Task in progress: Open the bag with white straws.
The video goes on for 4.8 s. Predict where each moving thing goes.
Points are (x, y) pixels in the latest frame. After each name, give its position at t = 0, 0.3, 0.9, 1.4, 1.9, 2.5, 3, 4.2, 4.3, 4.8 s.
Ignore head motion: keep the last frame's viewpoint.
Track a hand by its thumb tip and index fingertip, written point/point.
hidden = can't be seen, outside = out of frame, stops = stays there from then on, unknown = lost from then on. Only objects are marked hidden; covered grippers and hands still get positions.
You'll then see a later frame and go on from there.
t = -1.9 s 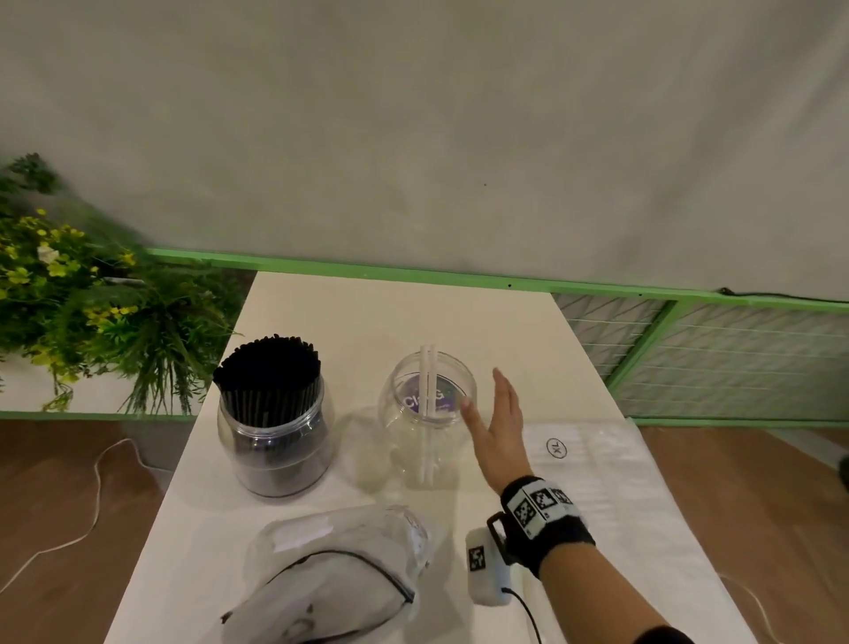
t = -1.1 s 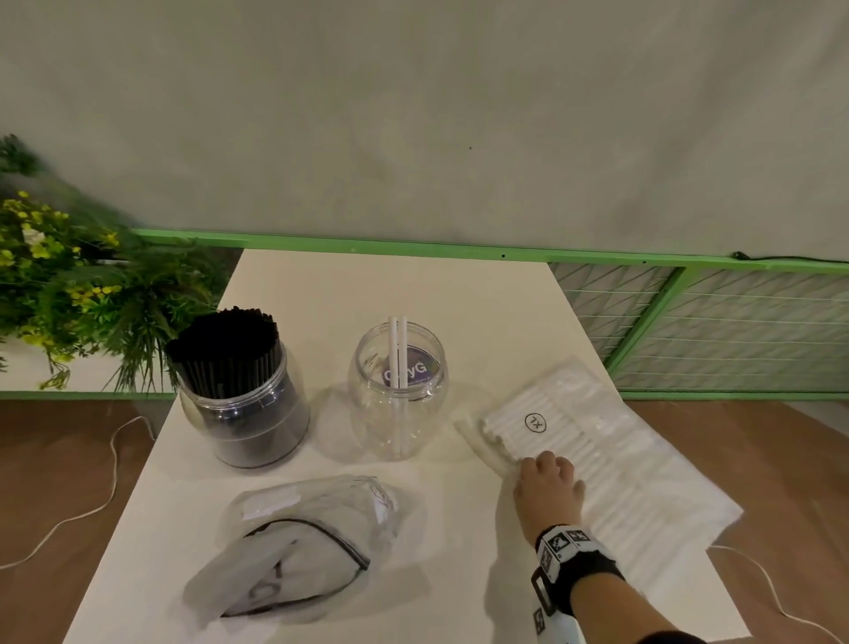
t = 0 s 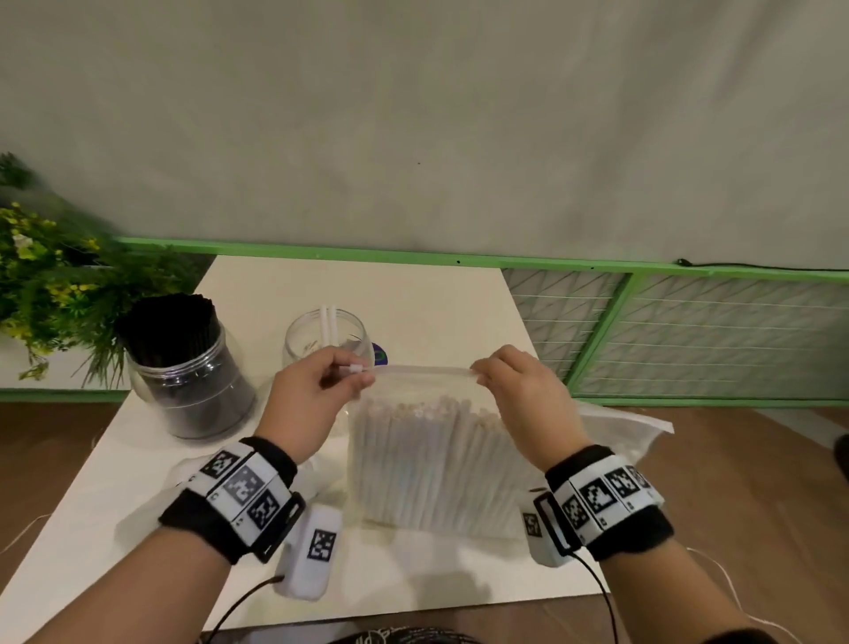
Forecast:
translucent zip bag: (458, 449) (447, 430) (461, 431) (467, 432) (425, 416) (433, 415) (461, 418) (433, 371) (433, 373) (441, 383)
large bundle of white straws: (438, 465) (436, 444) (409, 450) (414, 451) (421, 434) (429, 433) (457, 433) (439, 380) (439, 383) (444, 397)
left hand: (367, 378)/(364, 371) (351, 380)/(347, 371) (322, 388)/(327, 389) (336, 371)/(342, 376) (296, 346)/(301, 354) (287, 348)/(292, 358) (446, 417)/(461, 339) (377, 385)/(374, 350) (377, 388)/(376, 356) (381, 367)/(390, 357)
right hand: (487, 381)/(480, 376) (493, 358)/(494, 359) (331, 381)/(326, 379) (358, 370)/(357, 369) (508, 350)/(504, 349) (591, 353)/(579, 348) (587, 362)/(578, 354) (501, 375)/(513, 357) (507, 377)/(517, 358) (526, 359)/(533, 332)

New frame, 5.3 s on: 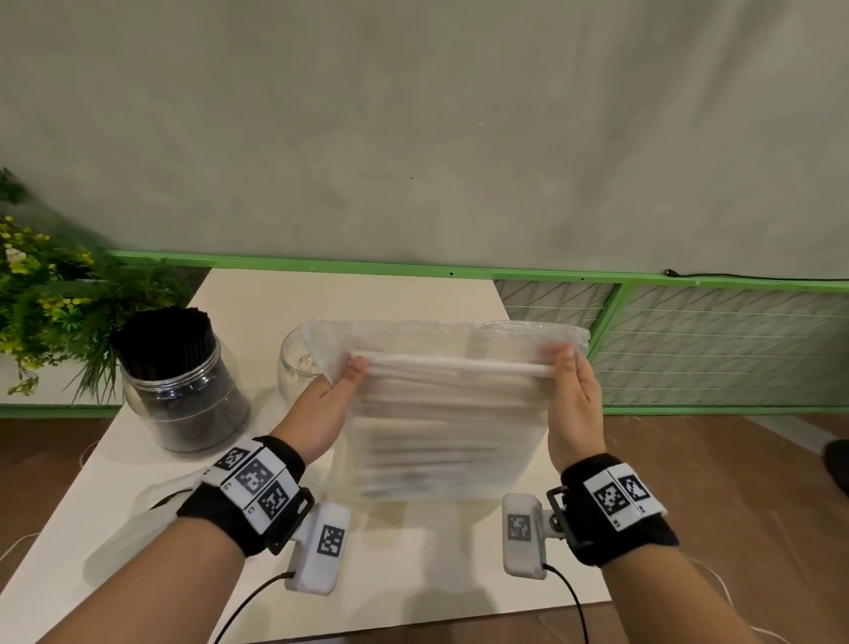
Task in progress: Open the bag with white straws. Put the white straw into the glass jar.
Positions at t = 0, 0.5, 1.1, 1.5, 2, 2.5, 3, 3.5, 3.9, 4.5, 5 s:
translucent zip bag: (444, 409) (441, 413) (439, 411) (434, 416) (403, 443) (446, 388) (258, 352) (215, 432) (214, 418) (199, 419) (208, 428)
large bundle of white straws: (444, 425) (438, 467) (432, 459) (423, 460) (401, 483) (405, 424) (208, 390) (183, 437) (179, 424) (165, 425) (186, 439)
left hand: (362, 350)/(369, 351) (341, 345)/(371, 351) (342, 367)/(348, 367) (337, 370)/(341, 376) (408, 376)/(408, 394) (337, 460)/(306, 383) (210, 420)/(202, 373) (168, 485)/(163, 455) (144, 470)/(146, 419) (86, 432)/(92, 386) (116, 388)/(138, 407)
right hand: (567, 347)/(538, 346) (560, 337)/(533, 337) (557, 352)/(547, 353) (552, 349)/(545, 362) (427, 481)/(433, 411) (460, 406)/(457, 410) (244, 434)/(245, 379) (215, 476)/(214, 455) (228, 459)/(234, 447) (205, 464)/(243, 483) (236, 470)/(229, 459)

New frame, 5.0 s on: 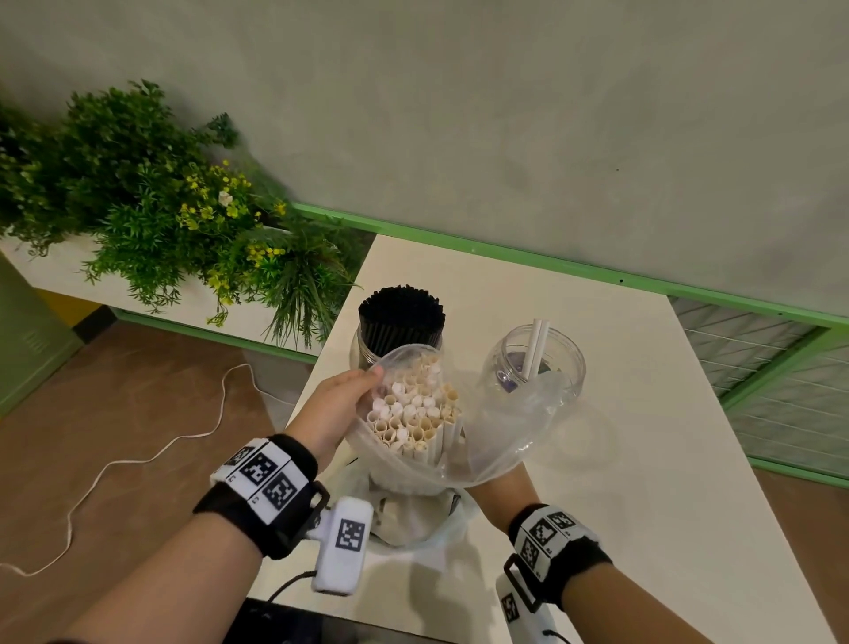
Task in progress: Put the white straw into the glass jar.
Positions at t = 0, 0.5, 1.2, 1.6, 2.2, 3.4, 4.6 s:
translucent zip bag: (448, 425) (449, 430) (444, 422) (465, 427) (471, 430) (430, 479) (416, 466)
large bundle of white straws: (413, 425) (413, 427) (414, 415) (439, 425) (449, 420) (434, 427) (416, 421)
left hand: (384, 370)/(391, 390) (379, 400)/(363, 374) (386, 428)/(364, 346) (468, 426)/(460, 371) (472, 440)/(468, 387) (456, 434)/(437, 378) (407, 458)/(380, 397)
right hand: (454, 467)/(461, 460) (459, 474)/(462, 480) (455, 463)/(457, 467) (479, 474)/(505, 410) (502, 424)/(490, 379) (423, 472)/(446, 392) (454, 461)/(460, 428)

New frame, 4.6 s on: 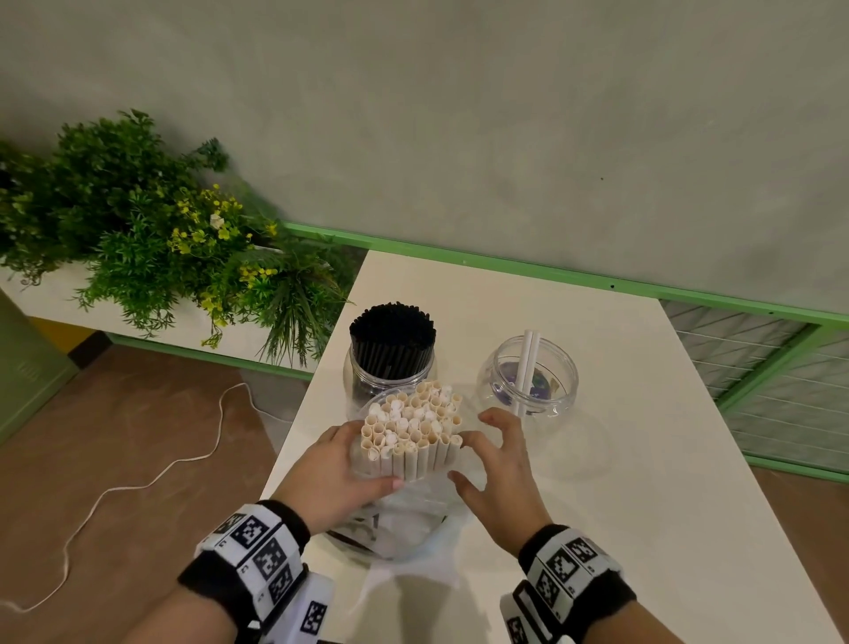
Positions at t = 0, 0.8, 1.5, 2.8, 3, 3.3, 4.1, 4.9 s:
translucent zip bag: (411, 485) (419, 482) (412, 516) (423, 532) (425, 528) (423, 530) (432, 537) (430, 521)
large bundle of white straws: (410, 438) (426, 405) (421, 438) (407, 480) (410, 478) (410, 478) (412, 485) (426, 476)
left hand: (402, 477)/(373, 415) (408, 462)/(386, 404) (392, 491)/(378, 431) (432, 463)/(430, 434) (433, 461)/(427, 434) (434, 463)/(430, 435) (435, 456)/(431, 429) (453, 465)/(458, 421)
right hand: (450, 477)/(454, 444) (439, 457)/(445, 399) (430, 490)/(450, 446) (445, 543)/(450, 462) (460, 507)/(448, 495) (476, 540)/(459, 527) (443, 553)/(452, 483) (425, 494)/(432, 411)

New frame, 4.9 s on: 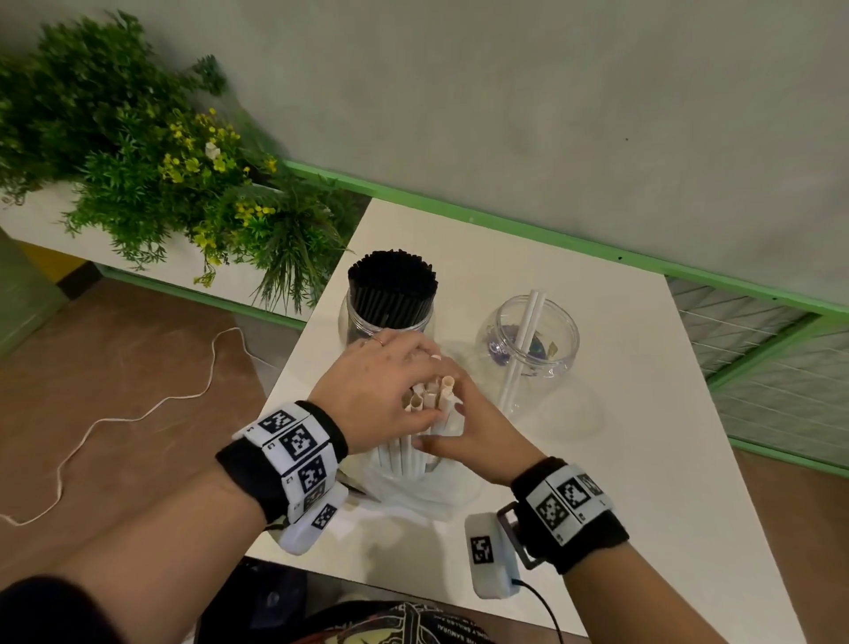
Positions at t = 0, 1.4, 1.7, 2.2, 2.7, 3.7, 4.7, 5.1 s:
large bundle of white straws: (417, 425) (405, 398) (412, 411) (406, 415) (410, 433) (414, 433) (417, 423) (419, 421)
small handful of white straws: hidden hidden hidden (455, 410) (492, 404) (544, 331) (526, 341) (534, 343)
left hand: (445, 416)/(453, 373) (425, 380)/(419, 336) (436, 416)/(431, 334) (419, 393)/(430, 367) (436, 382)/(431, 375) (439, 377)/(431, 374) (441, 370)/(433, 364) (442, 367)/(434, 363)
right hand: (414, 442)/(428, 363) (389, 435)/(452, 348) (404, 412)/(421, 368) (436, 403)/(437, 380) (494, 369)/(522, 333) (545, 294)/(565, 275) (533, 296)/(536, 288) (543, 300)/(545, 303)

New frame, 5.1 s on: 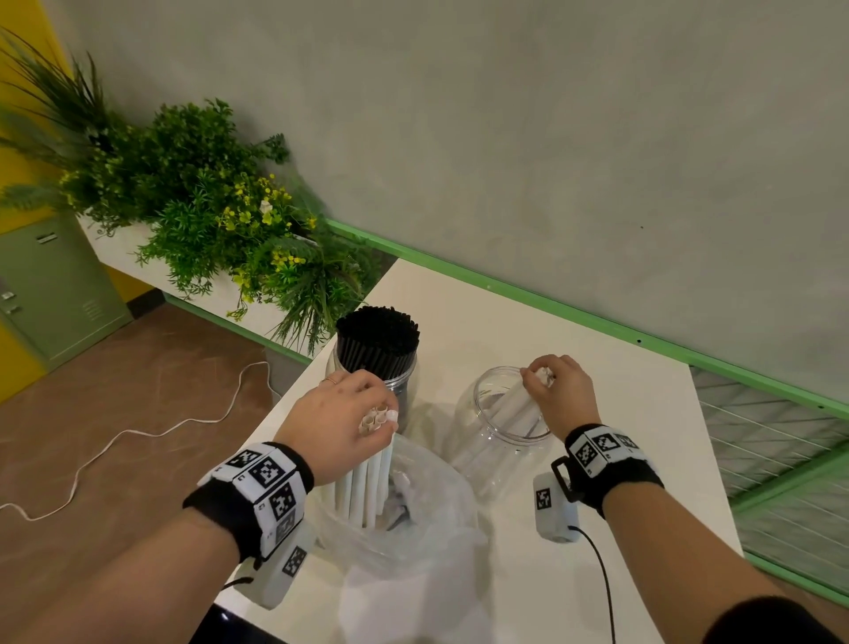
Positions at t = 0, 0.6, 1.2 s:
right hand: (524, 372)/(528, 375) (529, 373)/(535, 373) (512, 379)/(523, 348)

